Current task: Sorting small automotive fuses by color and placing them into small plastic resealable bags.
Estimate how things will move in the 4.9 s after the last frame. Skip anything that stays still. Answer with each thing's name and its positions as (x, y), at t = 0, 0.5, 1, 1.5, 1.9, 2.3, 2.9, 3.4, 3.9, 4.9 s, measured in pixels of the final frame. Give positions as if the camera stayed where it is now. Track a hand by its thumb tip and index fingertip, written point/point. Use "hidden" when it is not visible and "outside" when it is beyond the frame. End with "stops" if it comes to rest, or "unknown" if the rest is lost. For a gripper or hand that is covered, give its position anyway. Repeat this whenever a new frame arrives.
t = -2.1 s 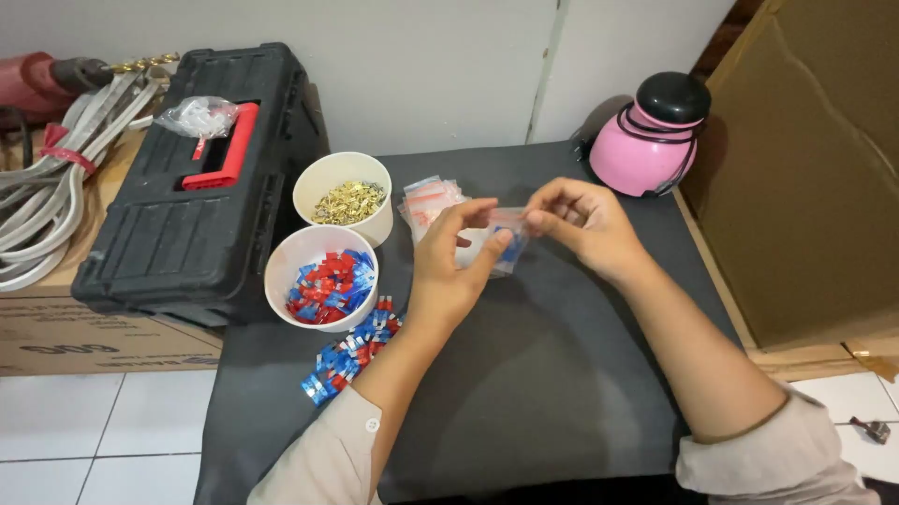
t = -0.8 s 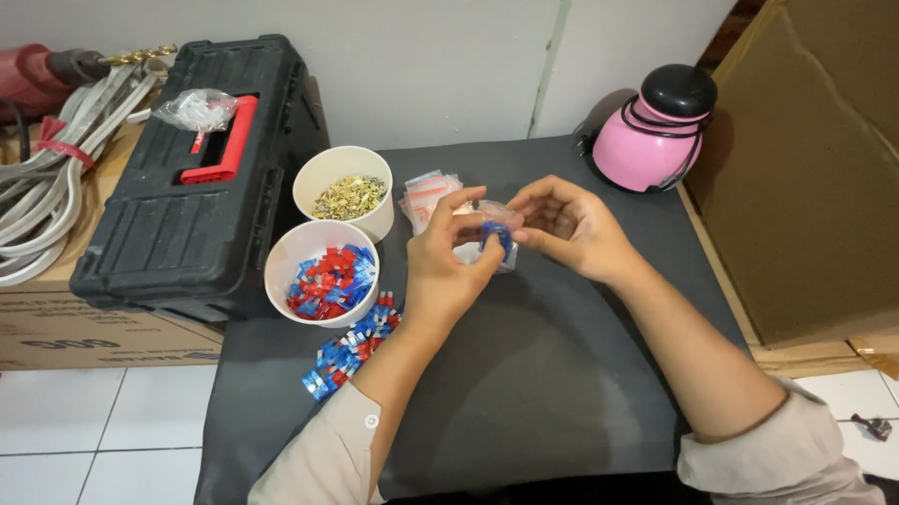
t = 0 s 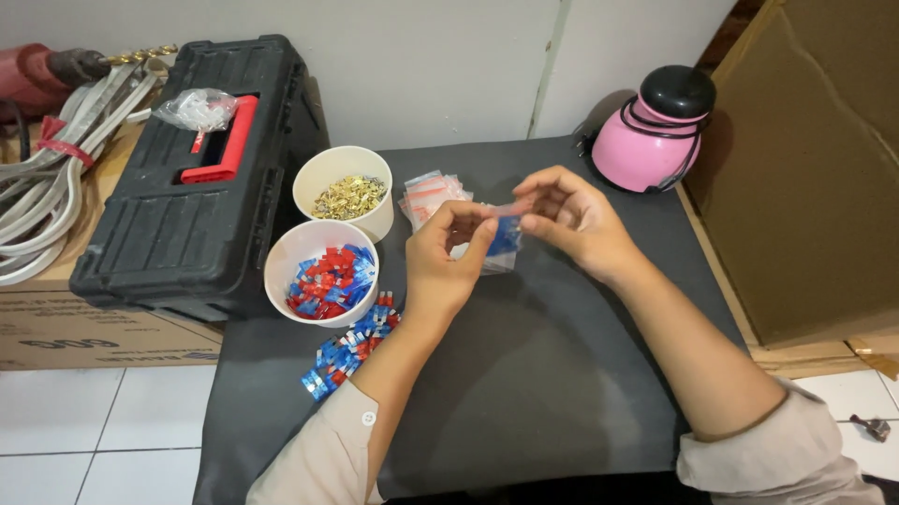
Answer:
small zip bag of blue fuses: (503, 231) (512, 232) (507, 231) (506, 236) (514, 244) (500, 247) (507, 254) (512, 256) (595, 236) (618, 229)
left hand: (495, 220)/(491, 211) (518, 250)/(503, 220) (508, 217)/(511, 204) (497, 220)/(498, 216) (514, 234)/(504, 224) (504, 239)/(501, 232) (507, 239)/(499, 242) (513, 241)/(505, 242) (520, 243)/(529, 204) (605, 273)/(605, 212)
right hand: (519, 223)/(521, 191) (526, 210)/(527, 187) (521, 210)/(524, 202) (522, 215)/(524, 214) (525, 220)/(525, 225) (514, 236)/(519, 238) (525, 230)/(529, 234) (519, 240)/(524, 239) (607, 216)/(606, 216) (610, 248)/(605, 211)

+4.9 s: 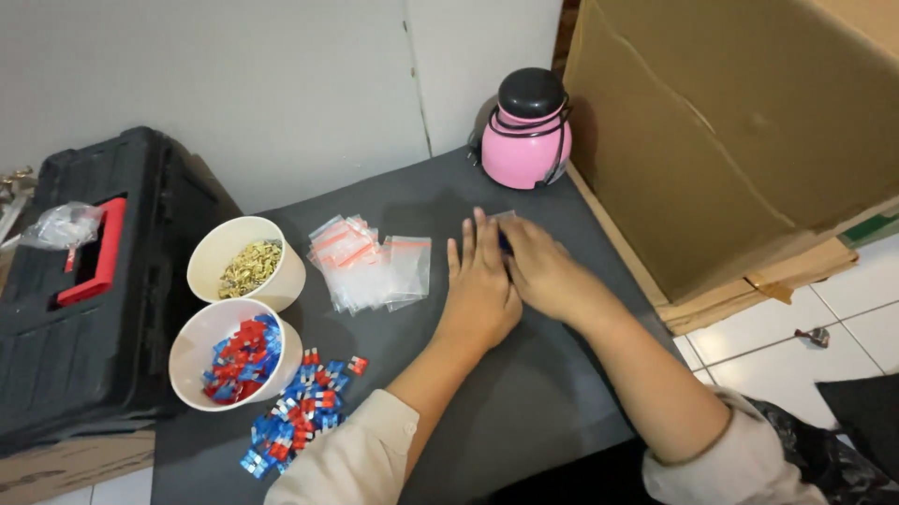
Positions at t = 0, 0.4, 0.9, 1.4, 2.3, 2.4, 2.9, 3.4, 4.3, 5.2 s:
small zip bag of blue fuses: (504, 236) (514, 238) (524, 233) (534, 227) stops
blue blade fuse: hidden hidden (323, 457) (323, 457) (331, 450) (334, 444) (339, 436) (367, 432) (502, 333) (503, 321)
blue blade fuse: hidden hidden hidden hidden hidden hidden (287, 472) (350, 461) (483, 335) (487, 323)
left hand: (505, 278)/(492, 221) (513, 285)/(504, 227) (503, 291)/(521, 258) (110, 439)/(132, 389) (307, 500)/(302, 467) (310, 504)/(297, 468) outside/(294, 487) outside/(333, 489) (508, 411)/(481, 357) outside/(273, 495)
right hand: (503, 254)/(492, 220) (518, 267)/(521, 220) (496, 300)/(509, 238) (422, 399)/(412, 331) (380, 467)/(346, 433) (378, 467)/(344, 430) (380, 467)/(351, 424) (389, 462)/(375, 428) (510, 351)/(506, 326) (337, 485)/(315, 444)

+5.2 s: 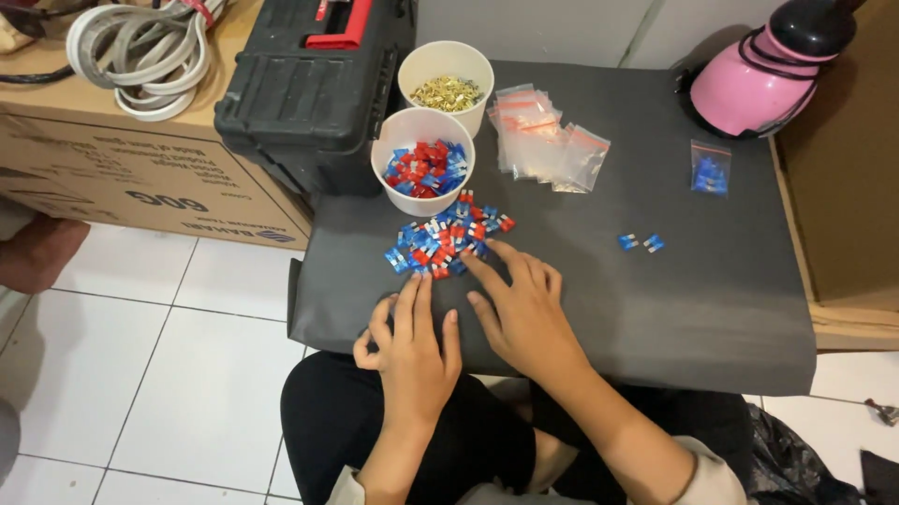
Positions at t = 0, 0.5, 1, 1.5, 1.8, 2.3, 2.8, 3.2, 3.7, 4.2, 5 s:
blue blade fuse: (459, 264) (465, 272) (535, 278) (661, 260) (668, 240) stops
blue blade fuse: (420, 271) (418, 273) (473, 300) hidden hidden hidden (646, 237) stops
blue blade fuse: hidden hidden hidden hidden hidden hidden (408, 269) (399, 265) (472, 304) (688, 271) (657, 245)
left hand: (448, 311)/(424, 278) (449, 316)/(424, 282) (509, 354)/(480, 305) (659, 315)/(644, 258) (670, 302)/(660, 245) (606, 310)/(597, 255) (433, 312)/(390, 264) (440, 319)/(399, 264) (523, 368)/(478, 302) (684, 334)/(674, 268) (629, 312)/(610, 237)
right hand: (473, 296)/(465, 257) (481, 305)/(470, 263) (530, 329)/(537, 278) (665, 273)/(660, 263) (676, 253)/(676, 233) (642, 263)/(644, 230) (545, 294)/(535, 257) (548, 295)/(535, 263) (555, 291)/(543, 263) (723, 267)/(756, 226) (675, 275)/(672, 238)

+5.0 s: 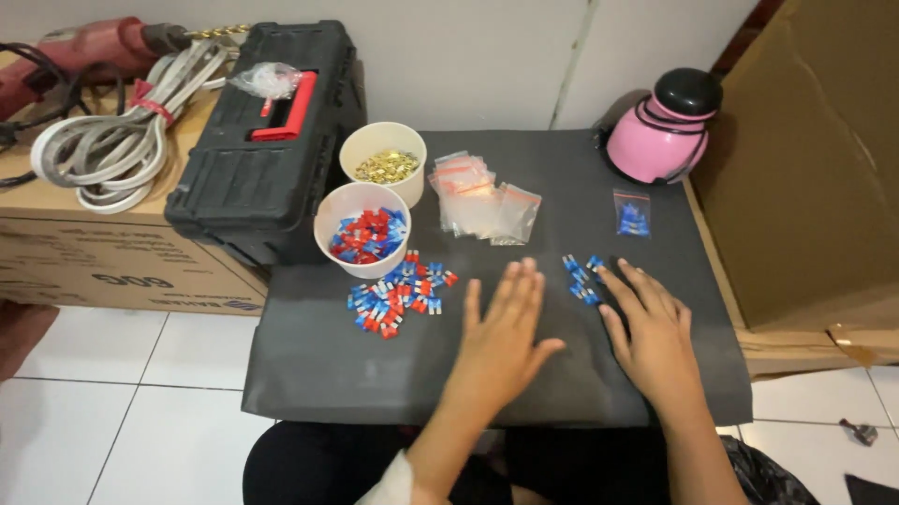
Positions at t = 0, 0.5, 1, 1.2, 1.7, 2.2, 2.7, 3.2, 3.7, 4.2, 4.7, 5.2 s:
blue blade fuse: (434, 304) (434, 298) (434, 301) (437, 302) (439, 300) (453, 297) (499, 313) (573, 286) stops
blue blade fuse: hidden hidden hidden hidden hidden (475, 264) (513, 304) (590, 269) hidden hidden hidden hidden
blue blade fuse: hidden hidden hidden hidden hidden hidden hidden hidden hidden hidden (447, 292) (484, 317)
blue blade fuse: hidden hidden hidden hidden hidden hidden hidden hidden hidden hidden (424, 301) (470, 320)
left hand: (564, 347)/(539, 278) (439, 312)/(433, 302) (439, 317)/(431, 304) (443, 320)/(433, 307) (451, 324)/(441, 305) (473, 334)/(456, 301) (502, 368)/(501, 318) (581, 349)/(577, 296) (556, 349)/(569, 313) (444, 307)/(443, 284) (443, 316)/(433, 304) (485, 337)/(476, 329)
right hand: (606, 307)/(600, 273) (464, 299)/(443, 255) (544, 283)/(554, 245) (554, 276)/(557, 246) (469, 279)/(438, 256) (494, 278)/(481, 268) (518, 333)/(517, 308) (605, 307)/(600, 270) (582, 255)/(582, 224) (520, 286)/(506, 254) (464, 299)/(451, 293) (506, 335)/(487, 320)

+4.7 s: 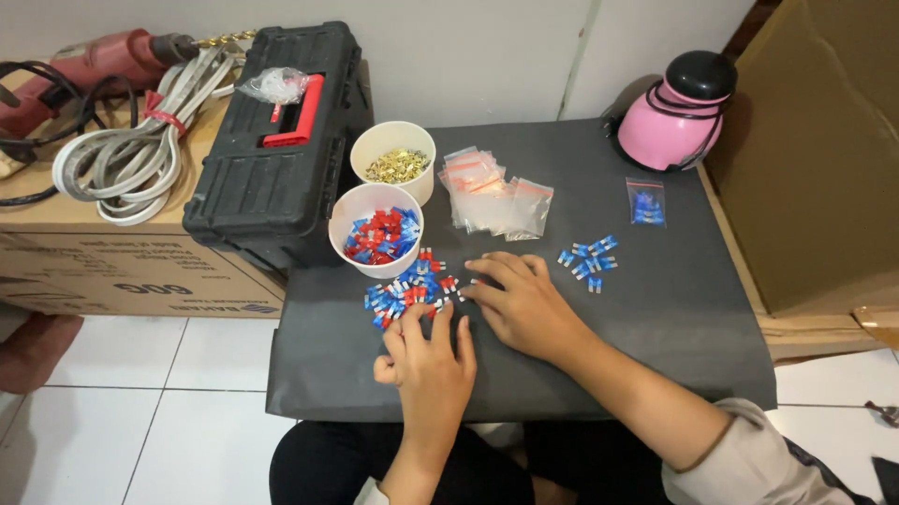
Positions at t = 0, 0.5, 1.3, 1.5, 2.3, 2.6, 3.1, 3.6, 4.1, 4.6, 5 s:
red blade fuse: (449, 283) (449, 283) (449, 283) (488, 292) hidden hidden hidden hidden hidden hidden hidden
blue blade fuse: (462, 295) (500, 318) (609, 295) hidden hidden hidden hidden hidden hidden hidden hidden
blue blade fuse: (440, 304) (486, 322) (590, 297) hidden hidden hidden hidden hidden hidden hidden hidden
left hand: (459, 319)/(449, 307) (502, 339)/(493, 331) (588, 351)/(557, 293) (555, 341)/(521, 285) (562, 294)/(557, 236) (524, 189)/(526, 157) (506, 188)/(502, 162) (505, 196)/(513, 176) (522, 190)/(525, 157) (533, 198)/(531, 191) (524, 197)/(519, 194)
right hand: (479, 301)/(466, 295) (523, 336)/(504, 321) (623, 301)/(613, 278) (579, 287)/(590, 232) (560, 223)/(553, 203) (532, 209)/(533, 187) (537, 203)/(548, 187) (525, 198)/(525, 191) (527, 189)/(528, 178) (522, 214)/(532, 175) (526, 206)/(538, 169)

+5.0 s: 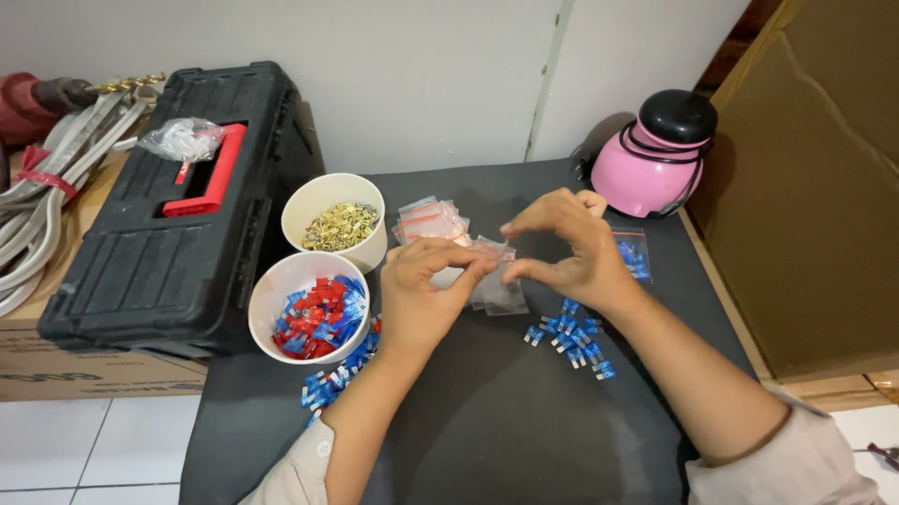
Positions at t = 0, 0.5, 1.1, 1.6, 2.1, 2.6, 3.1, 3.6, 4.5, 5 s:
left hand: (492, 263)/(484, 261) (496, 278)/(472, 268) (509, 280)/(482, 272) (505, 280)/(481, 223) (491, 278)/(486, 231) (499, 276)/(490, 227) (501, 272)/(490, 219) (496, 289)/(470, 215) (518, 304)/(493, 224) (520, 297)/(498, 255)
right hand: (494, 277)/(506, 233) (504, 255)/(500, 261) (519, 254)/(506, 268) (511, 268)/(499, 272) (485, 279)/(484, 266) (492, 272)/(482, 263) (514, 261)/(489, 262) (496, 258)/(489, 239) (569, 306)/(555, 287) (567, 306)/(561, 289)

